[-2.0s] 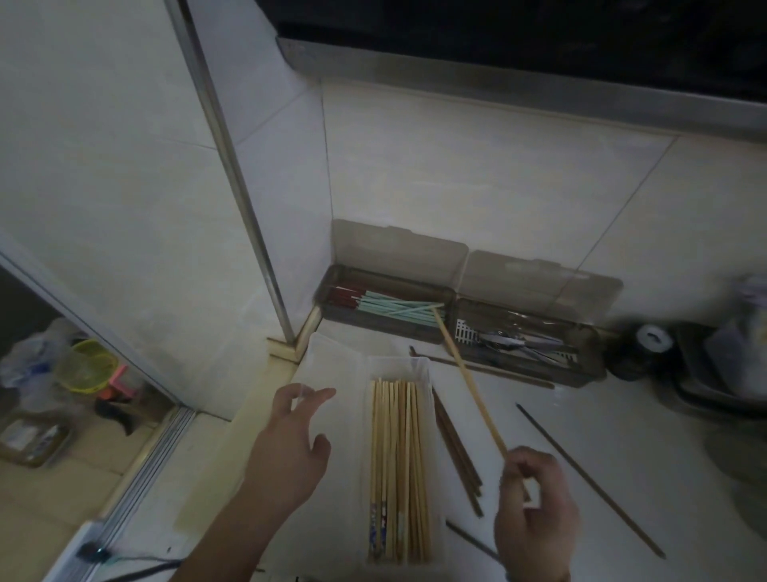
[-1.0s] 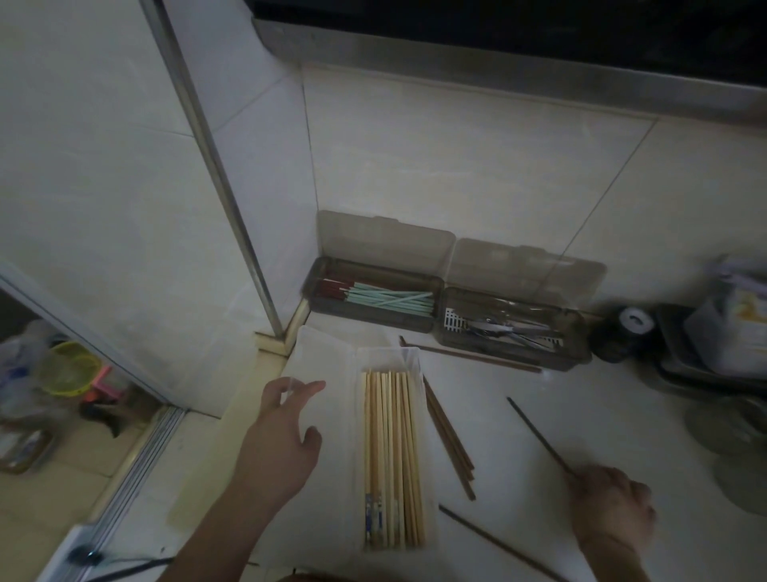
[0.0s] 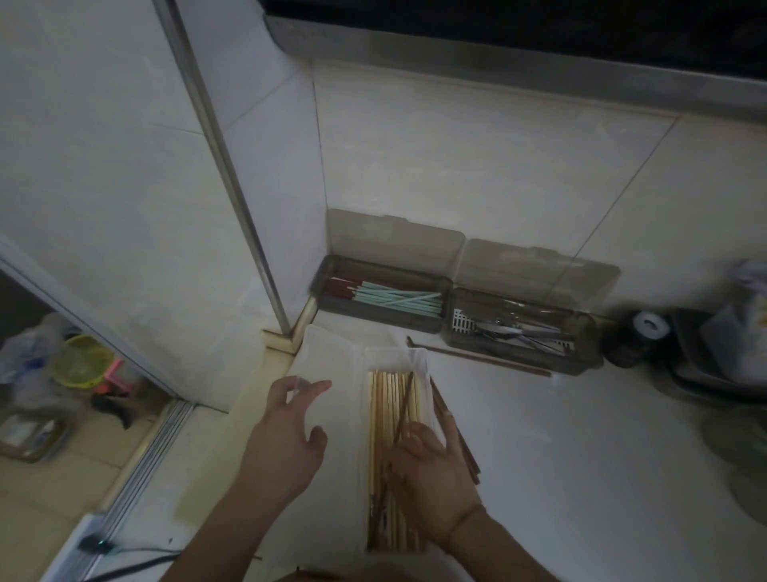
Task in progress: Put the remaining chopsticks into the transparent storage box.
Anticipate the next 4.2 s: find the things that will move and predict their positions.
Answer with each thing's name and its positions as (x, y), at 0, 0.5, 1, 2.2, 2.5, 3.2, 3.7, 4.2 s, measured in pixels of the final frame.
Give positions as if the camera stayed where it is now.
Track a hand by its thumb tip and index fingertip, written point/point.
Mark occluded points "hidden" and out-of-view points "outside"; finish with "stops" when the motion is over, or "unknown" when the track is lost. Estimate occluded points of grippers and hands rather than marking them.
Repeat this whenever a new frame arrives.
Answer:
dark brown chopstick: (460, 437) (456, 428) (482, 423) (391, 450) (386, 454) (386, 454) hidden hidden
dark brown chopstick: (461, 450) (461, 450) (461, 450) (461, 450) (461, 450) (466, 450) (416, 433) (396, 455)
right hand: (392, 474)/(388, 470) (465, 461)/(472, 455) (494, 455)/(483, 425) (377, 551)/(387, 531) (429, 468)/(414, 464) (470, 466)/(477, 468) (395, 491)/(393, 496) (401, 483)/(394, 481)

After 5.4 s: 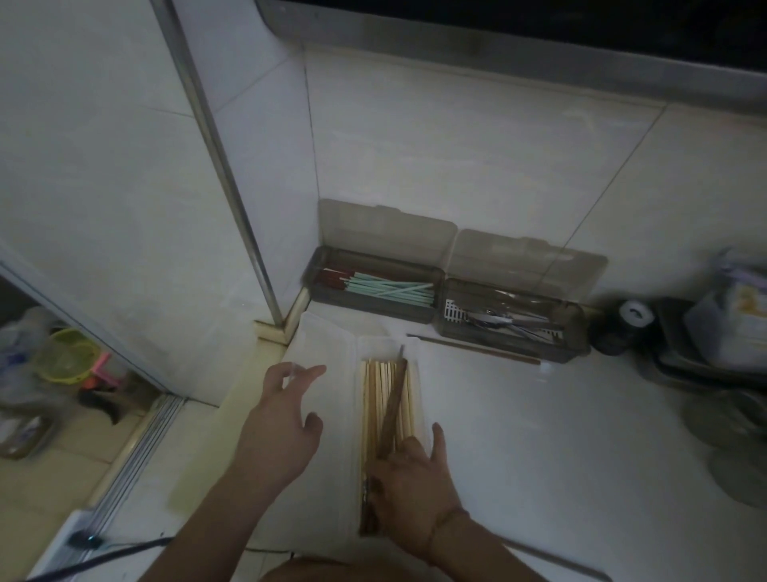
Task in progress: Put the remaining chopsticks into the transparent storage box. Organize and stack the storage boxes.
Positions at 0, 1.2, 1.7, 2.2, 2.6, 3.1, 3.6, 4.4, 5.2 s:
dark brown chopstick: (539, 553) (493, 411) (384, 439) hidden hidden hidden hidden hidden hidden
dark brown chopstick: (475, 349) (475, 349) (475, 349) (474, 348) (492, 433) (389, 418) hidden hidden hidden
transparent storage box: (389, 442) (389, 442) (389, 442) (389, 442) (389, 442) (389, 442) (368, 440) (341, 429) (379, 451)
left hand: (316, 411)/(320, 362) (316, 413)/(320, 362) (315, 412)/(317, 361) (316, 410)/(316, 358) (314, 412)/(313, 360) (305, 403)/(275, 337) (315, 368)/(317, 355) (352, 497)/(347, 442) unknown
right hand: (379, 500)/(383, 495) (507, 376)/(499, 368) (374, 454)/(367, 444) (471, 365)/(473, 340) (494, 433)/(470, 402) (389, 424)/(381, 430) (399, 438)/(402, 420) (400, 365)/(400, 367) (499, 501)/(501, 488)

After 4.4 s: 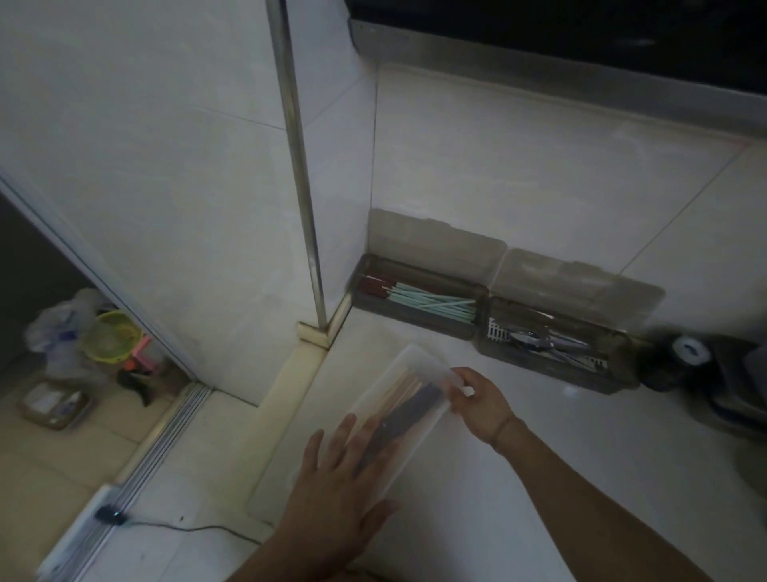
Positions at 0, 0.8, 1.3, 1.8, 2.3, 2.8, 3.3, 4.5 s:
transparent storage box: (378, 438) (408, 461) (413, 425) (417, 424) (423, 436) (445, 438) (450, 439) (355, 424)
gray box with teal chopsticks: (418, 299) (418, 299) (418, 293) (413, 293) (420, 295) (420, 295) (420, 295) (447, 355)
gray box with metal cutlery: (556, 346) (556, 346) (556, 346) (556, 346) (559, 342) (558, 343) (566, 344) (571, 331)
right hand: (442, 380)/(441, 382) (533, 531)/(536, 518) (478, 275)/(487, 257) (449, 269)/(455, 279) (539, 288)/(547, 274) (575, 291)/(592, 273) (513, 345)/(523, 342) (443, 392)/(459, 337)

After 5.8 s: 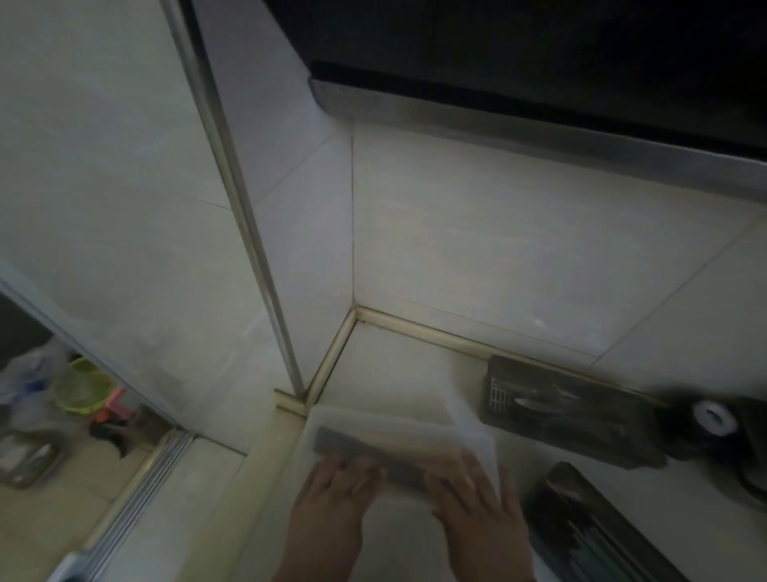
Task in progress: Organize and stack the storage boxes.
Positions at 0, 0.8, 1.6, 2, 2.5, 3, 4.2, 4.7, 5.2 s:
transparent storage box: (401, 458) (412, 331) (421, 354) stops
gray box with teal chopsticks: (599, 538) (599, 538) outside (586, 440) (419, 321) (440, 337) stops
gray box with metal cutlery: (573, 412) (573, 412) (573, 412) (573, 412) (573, 412) (573, 412) (539, 294) (428, 295) (428, 294)
left hand: (357, 510)/(383, 489) (379, 349)/(397, 326) (536, 528)/(537, 526) (466, 399)/(462, 393) (356, 313)/(357, 329) (421, 407)/(431, 408) (425, 290)/(424, 275) (349, 285)/(340, 290) (390, 329)/(342, 292)
right hand: (435, 516)/(430, 475) (438, 383)/(445, 338) outside (656, 531)/(691, 530) (493, 357)/(492, 348) (617, 453)/(635, 444) (651, 350)/(643, 343) (495, 365)/(514, 314) (492, 370)/(536, 323)

